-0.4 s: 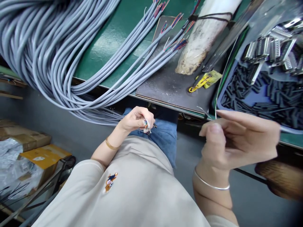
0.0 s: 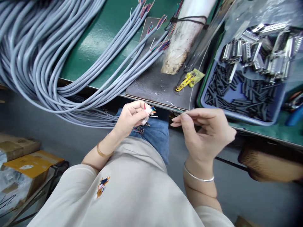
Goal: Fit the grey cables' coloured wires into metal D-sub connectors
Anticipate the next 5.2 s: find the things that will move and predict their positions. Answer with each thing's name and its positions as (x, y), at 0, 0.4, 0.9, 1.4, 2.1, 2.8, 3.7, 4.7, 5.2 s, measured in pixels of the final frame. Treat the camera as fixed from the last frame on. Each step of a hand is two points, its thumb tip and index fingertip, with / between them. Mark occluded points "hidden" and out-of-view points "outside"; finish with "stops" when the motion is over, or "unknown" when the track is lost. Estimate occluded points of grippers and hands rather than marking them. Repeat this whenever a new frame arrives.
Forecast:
grey cable with coloured wire ends: (150, 111) (155, 114) (134, 127) (146, 110) (158, 112) (159, 112) (160, 112) (161, 113) (162, 115)
thin silver solder wire: (191, 101) (188, 103) (186, 109) (188, 104) (190, 98) (186, 96) (186, 97) (187, 95) (188, 95)
left hand: (157, 111)/(145, 113) (163, 116)/(156, 115) (135, 124)/(132, 128) (152, 109)/(143, 112) (172, 117)/(155, 116) (164, 117)/(158, 116) (165, 114)/(159, 116) (165, 116)/(158, 117) (169, 120)/(159, 119)
right hand: (179, 115)/(181, 116) (173, 122)/(173, 124) (168, 132)/(168, 134) (184, 121)/(179, 117) (165, 116)/(164, 114) (171, 111)/(171, 115) (171, 112)/(170, 114) stops

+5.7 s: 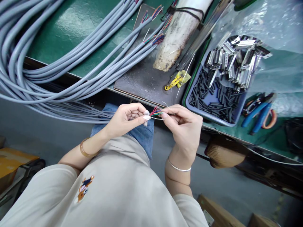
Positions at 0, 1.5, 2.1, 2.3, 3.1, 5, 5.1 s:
grey cable with coloured wire ends: (151, 114) (137, 126) (145, 119) (149, 117) (125, 130) (139, 103) (139, 102)
thin silver solder wire: (178, 94) (176, 119) (177, 111) (177, 103) (176, 114) (199, 59) (202, 60)
left hand: (156, 123)/(147, 118) (139, 128)/(145, 129) (147, 123)/(147, 123) (154, 122)/(149, 122) (122, 130)/(121, 132) (144, 102)/(135, 108) (144, 103)/(135, 108)
right hand: (160, 113)/(158, 114) (146, 135)/(140, 132) (150, 126)/(148, 123) (154, 119)/(154, 119) (163, 139)/(155, 133) (214, 72)/(208, 73) (218, 75)/(212, 76)

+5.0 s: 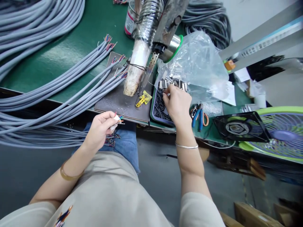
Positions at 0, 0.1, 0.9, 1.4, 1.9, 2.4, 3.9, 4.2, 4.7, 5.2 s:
grey cable with coloured wire ends: (118, 120) (118, 120) (121, 121) (129, 121) (132, 117) (132, 112) (133, 109) stops
metal D-sub connector: hidden hidden (181, 101) (161, 120) (152, 117) (139, 111) (139, 108) stops
thin silver solder wire: (155, 86) (157, 87) (156, 91) (154, 96) hidden hidden hidden hidden hidden hidden
left hand: (122, 119)/(115, 124) (121, 119)/(115, 124) (124, 121)/(118, 126) (132, 122)/(127, 126) (134, 117)/(130, 122) (134, 112)/(131, 117) (133, 110)/(132, 115) (133, 110)/(132, 114) (134, 110)/(133, 114) (133, 111)/(131, 115)
right hand: (165, 94)/(162, 95) (168, 96)/(165, 96) (182, 101)/(187, 103) (162, 124)/(169, 129) (153, 118)/(157, 124) (143, 118)/(144, 120) (142, 115)/(142, 117) stops

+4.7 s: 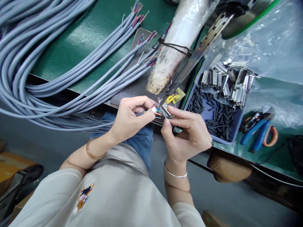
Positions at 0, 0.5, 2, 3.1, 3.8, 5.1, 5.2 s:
metal D-sub connector: (164, 110) (163, 110) (160, 109) (160, 109) (159, 106) stops
left hand: (155, 112)/(154, 116) (153, 113)/(151, 118) (153, 113)/(149, 118) (155, 114)/(150, 118) (153, 111)/(149, 116) (157, 113)/(149, 113) (156, 112)/(149, 112)

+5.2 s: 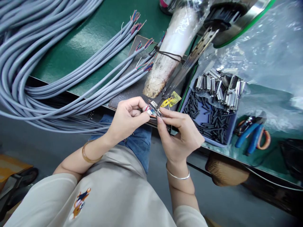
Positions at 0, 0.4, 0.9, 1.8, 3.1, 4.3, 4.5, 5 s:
grey cable with coloured wire ends: (150, 112) (150, 111) (150, 115) (150, 110) (146, 130) (145, 121) (145, 116) (143, 113)
metal D-sub connector: (155, 108) (156, 108) (156, 112) (155, 106) (150, 130) (153, 115) (154, 111) (156, 107)
thin silver solder wire: hidden hidden hidden hidden (173, 116) (170, 113) (171, 109) (170, 108)
left hand: (153, 115)/(146, 115) (153, 114)/(146, 115) (162, 119)/(147, 116) (164, 114)/(147, 111) (149, 136)/(152, 130) (150, 123)/(148, 124) (148, 117)/(149, 120) (149, 113)/(150, 117)
right hand: (158, 118)/(159, 121) (157, 117)/(158, 120) (157, 120)/(159, 124) (157, 116)/(158, 118) (155, 133)/(155, 136) (157, 126)/(158, 129) (159, 123)/(160, 126) (160, 117)/(160, 119)

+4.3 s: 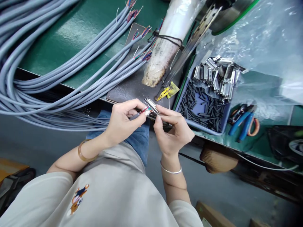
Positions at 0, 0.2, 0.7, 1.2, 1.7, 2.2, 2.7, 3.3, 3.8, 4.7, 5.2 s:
grey cable with coloured wire ends: (144, 112) (144, 107) (142, 103) (145, 103) (143, 102) (144, 101) (143, 106) (143, 114) (145, 116) (141, 119) (136, 118)
metal D-sub connector: (152, 106) (153, 102) (155, 97) (153, 99) (153, 97) (154, 96) (153, 102) (152, 108) (157, 120) (150, 116) (146, 115)
thin silver solder wire: (169, 102) (170, 98) (170, 97) (169, 97) (169, 94) (168, 93) (168, 99) (168, 100) (170, 100) (174, 101) (167, 109)
left hand: (150, 113)/(147, 115) (147, 108)/(148, 111) (148, 103)/(149, 108) (150, 104)/(148, 107) (147, 102)/(148, 105) (148, 100)/(150, 103) (147, 107)/(147, 108) (147, 115)/(148, 118) (156, 123)/(145, 120) (145, 124)/(140, 120) (129, 122)/(131, 123)
right hand: (156, 117)/(157, 119) (158, 114)/(160, 116) (159, 107)/(160, 109) (156, 109)/(158, 112) (155, 108)/(157, 111) (154, 107)/(156, 108) (153, 112)/(155, 115) (154, 116)/(152, 116) (158, 125)/(160, 128) (190, 127)/(206, 121) (145, 128)/(145, 131)

